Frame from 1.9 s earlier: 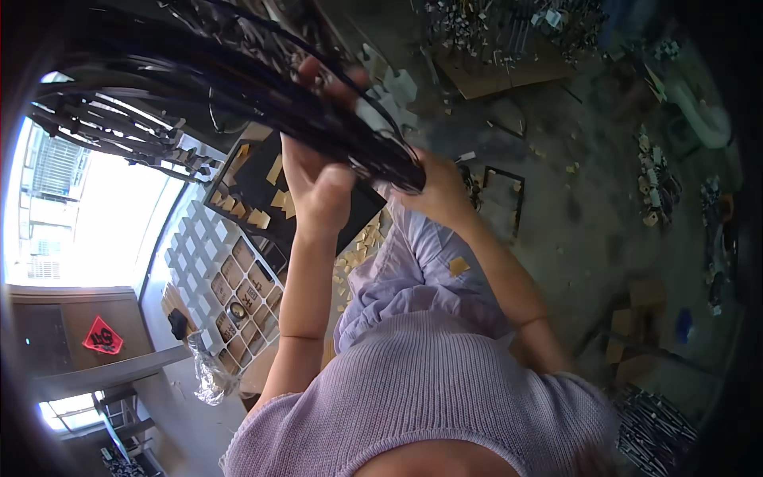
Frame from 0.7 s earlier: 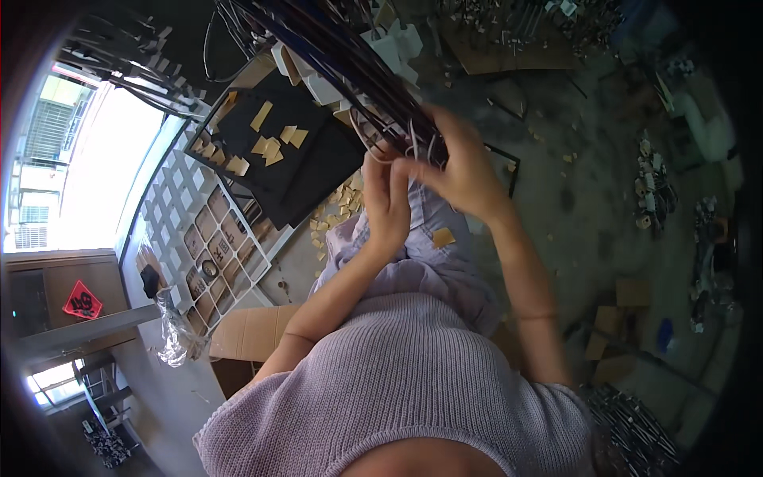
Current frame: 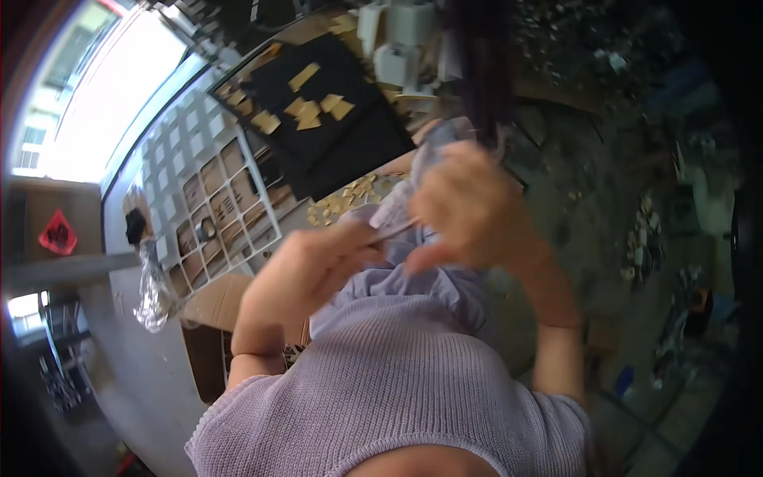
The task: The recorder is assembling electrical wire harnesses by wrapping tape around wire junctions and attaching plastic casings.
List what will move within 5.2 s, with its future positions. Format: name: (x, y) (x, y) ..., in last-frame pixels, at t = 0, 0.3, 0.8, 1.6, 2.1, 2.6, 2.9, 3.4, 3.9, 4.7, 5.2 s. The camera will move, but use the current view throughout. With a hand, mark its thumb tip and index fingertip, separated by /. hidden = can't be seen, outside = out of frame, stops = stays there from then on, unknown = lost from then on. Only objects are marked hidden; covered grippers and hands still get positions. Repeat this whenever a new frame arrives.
thin wire with black connector: (396, 230) (352, 219) (275, 211) (330, 200) (285, 178) (343, 180) (350, 185) (363, 187) (358, 190) (385, 199) (388, 201)
white plastic casing: hidden hidden (160, 250) (147, 257) (241, 219) (320, 194) (325, 200) (343, 196) (391, 185) hidden hidden
left hand: (366, 259)/(367, 251) (300, 262)/(300, 260) (170, 238)/(157, 249) (131, 254)/(147, 254) (248, 227)/(227, 208) (344, 209)/(321, 181) (348, 213)/(329, 186) (351, 218)/(345, 204) (341, 206)/(346, 198) (362, 202)/(367, 193) (365, 200)/(375, 198)
right hand: (407, 277)/(431, 210) (443, 222)/(448, 189) (282, 213)/(280, 208) (256, 227)/(251, 220) (288, 188)/(271, 180) (353, 182)/(343, 172) (354, 187)/(349, 180) (369, 190)/(369, 178) (388, 216)/(376, 158) (401, 197)/(404, 199) (401, 203)/(403, 200)

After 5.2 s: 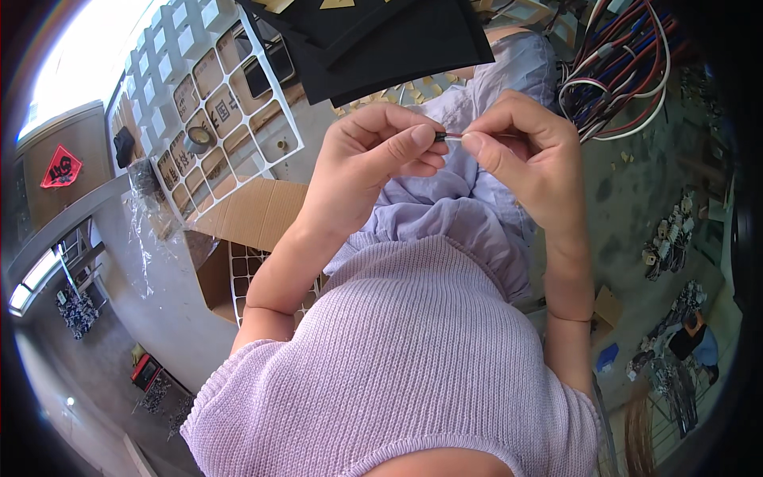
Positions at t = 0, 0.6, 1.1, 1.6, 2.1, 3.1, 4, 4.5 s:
thin wire with black connector: (455, 136) (463, 145) (459, 160) (441, 175) (434, 173) (432, 140) (427, 116) (434, 105)
left hand: (421, 129)/(435, 126) (410, 135)/(438, 130) (375, 112)/(455, 121) (348, 100)/(491, 139) (327, 99)/(488, 137) (406, 180)/(462, 120) (398, 118)/(397, 113) (398, 106)/(397, 100)
right hand: (475, 145)/(478, 140) (481, 149)/(485, 146) (477, 161)/(481, 155) (467, 174)/(478, 172) (462, 171)/(470, 170) (476, 123)/(487, 118) (383, 35)/(379, 26) (424, 48)/(421, 44)

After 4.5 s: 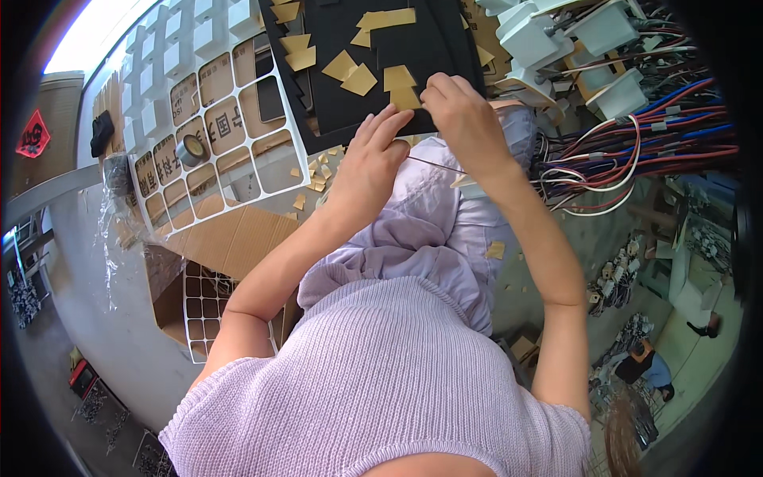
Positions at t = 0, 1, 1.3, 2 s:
left hand: (399, 159)/(400, 154) (399, 132)/(407, 113) (395, 129)/(409, 111) (405, 128)/(405, 117)
right hand: (435, 110)/(434, 106) (400, 95)/(408, 84) (394, 83)/(402, 76) (417, 86)/(421, 70)

